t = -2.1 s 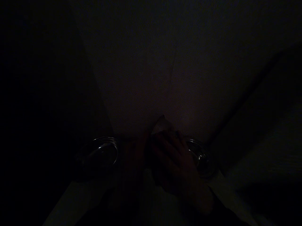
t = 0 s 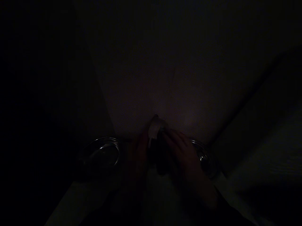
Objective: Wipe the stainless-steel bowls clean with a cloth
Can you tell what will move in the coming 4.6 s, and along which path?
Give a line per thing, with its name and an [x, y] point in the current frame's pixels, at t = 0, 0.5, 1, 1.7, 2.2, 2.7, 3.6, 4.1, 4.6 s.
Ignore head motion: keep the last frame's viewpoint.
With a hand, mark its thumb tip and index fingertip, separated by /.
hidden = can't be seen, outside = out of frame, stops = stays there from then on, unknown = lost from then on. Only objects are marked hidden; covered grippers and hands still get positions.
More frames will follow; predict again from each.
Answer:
stainless-steel bowl: [157, 138] [156, 141] [164, 145] [163, 146] [160, 138] [165, 141] [163, 140] [160, 138] [165, 141]
dark cloth: [160, 154] [181, 150] [175, 156] [173, 152] [155, 158] [166, 154] [161, 158] [154, 162] [156, 162]
left hand: [144, 132]/[148, 134] [141, 132]/[146, 135] [156, 137]/[161, 138] [152, 134]/[156, 138] [148, 131]/[154, 133] [154, 133]/[162, 138] [153, 134]/[157, 136] [146, 131]/[150, 134] [151, 132]/[156, 139]
right hand: [166, 151]/[160, 135] [185, 134]/[184, 126] [179, 145]/[183, 126] [172, 146]/[167, 131] [161, 158]/[159, 140] [169, 151]/[164, 134] [165, 154]/[160, 137] [159, 165]/[152, 152] [163, 157]/[156, 144]

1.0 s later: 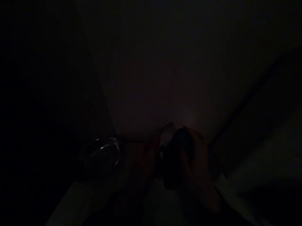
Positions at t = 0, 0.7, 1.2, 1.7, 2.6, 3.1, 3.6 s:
stainless-steel bowl: [166, 146] [164, 147] [162, 139] [167, 142] [164, 141] [161, 139] [166, 142]
dark cloth: [176, 157] [175, 153] [156, 159] [167, 155] [163, 159] [155, 163] [157, 164]
left hand: [157, 138]/[162, 139] [153, 135]/[157, 139] [149, 132]/[155, 134] [155, 134]/[163, 139] [154, 135]/[158, 137] [147, 132]/[151, 135] [152, 133]/[157, 140]
right hand: [180, 146]/[185, 127] [173, 147]/[168, 132] [162, 159]/[160, 140] [170, 152]/[165, 135] [166, 155]/[161, 138] [160, 166]/[153, 153] [164, 158]/[157, 145]

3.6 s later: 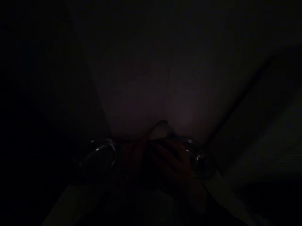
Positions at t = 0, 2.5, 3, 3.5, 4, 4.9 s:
stainless-steel bowl: [161, 142] hidden [161, 150] [164, 151] [164, 151] [161, 152]
dark cloth: [152, 164] [156, 162] [166, 156] [170, 154] [170, 155] [165, 156]
right hand: [159, 159]/[152, 146] [159, 159]/[153, 146] [167, 149]/[162, 134] [173, 143]/[168, 131] [172, 142]/[166, 130] [169, 145]/[163, 132]

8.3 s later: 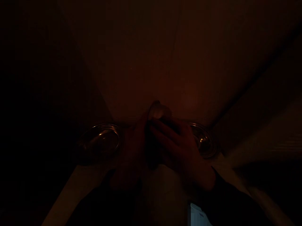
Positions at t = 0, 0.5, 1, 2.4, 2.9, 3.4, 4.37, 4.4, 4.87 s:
dark cloth: [155, 147] [162, 143] [167, 142] [163, 143] [158, 144] [157, 144] [161, 143] [166, 140] [169, 138]
right hand: [160, 142]/[150, 126] [165, 136]/[159, 119] [167, 132]/[162, 116] [167, 134]/[161, 116] [165, 138]/[158, 120] [166, 137]/[157, 119] [167, 136]/[159, 120] [170, 133]/[162, 117] [173, 130]/[166, 115]

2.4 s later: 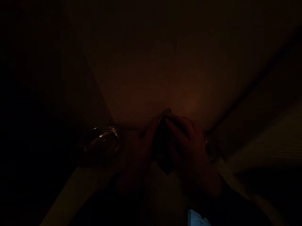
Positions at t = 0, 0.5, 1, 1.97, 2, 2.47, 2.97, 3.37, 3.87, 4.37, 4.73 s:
stainless-steel bowl: [164, 131] [163, 129] [163, 128] [162, 131] [162, 133] [162, 134] [162, 135] [162, 135] [161, 136] [163, 137] [163, 134]
dark cloth: [164, 148] [159, 149] [158, 149] [162, 147] [167, 145] [170, 142] [169, 142] [164, 147] [166, 143] [174, 135] [163, 150]
right hand: [168, 139]/[163, 120] [166, 142]/[159, 125] [167, 142]/[158, 124] [168, 141]/[160, 125] [171, 138]/[163, 122] [174, 135]/[167, 119] [173, 136]/[167, 119] [170, 139]/[162, 124] [171, 136]/[164, 120] [176, 130]/[168, 117] [167, 141]/[160, 125]

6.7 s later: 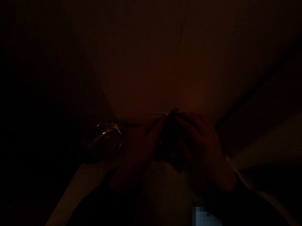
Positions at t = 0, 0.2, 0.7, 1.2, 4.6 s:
stainless-steel bowl: [170, 133] [170, 124] [170, 128] [170, 129] hidden
dark cloth: [172, 144] [163, 147] [162, 148] [158, 152] [161, 149]
left hand: [164, 120]/[167, 122] [158, 115]/[164, 117] [150, 112]/[157, 124] [152, 114]/[158, 125] unknown
right hand: [178, 133]/[172, 116] [165, 148]/[160, 132] [167, 145]/[160, 128] [161, 151]/[154, 135] [169, 146]/[159, 132]

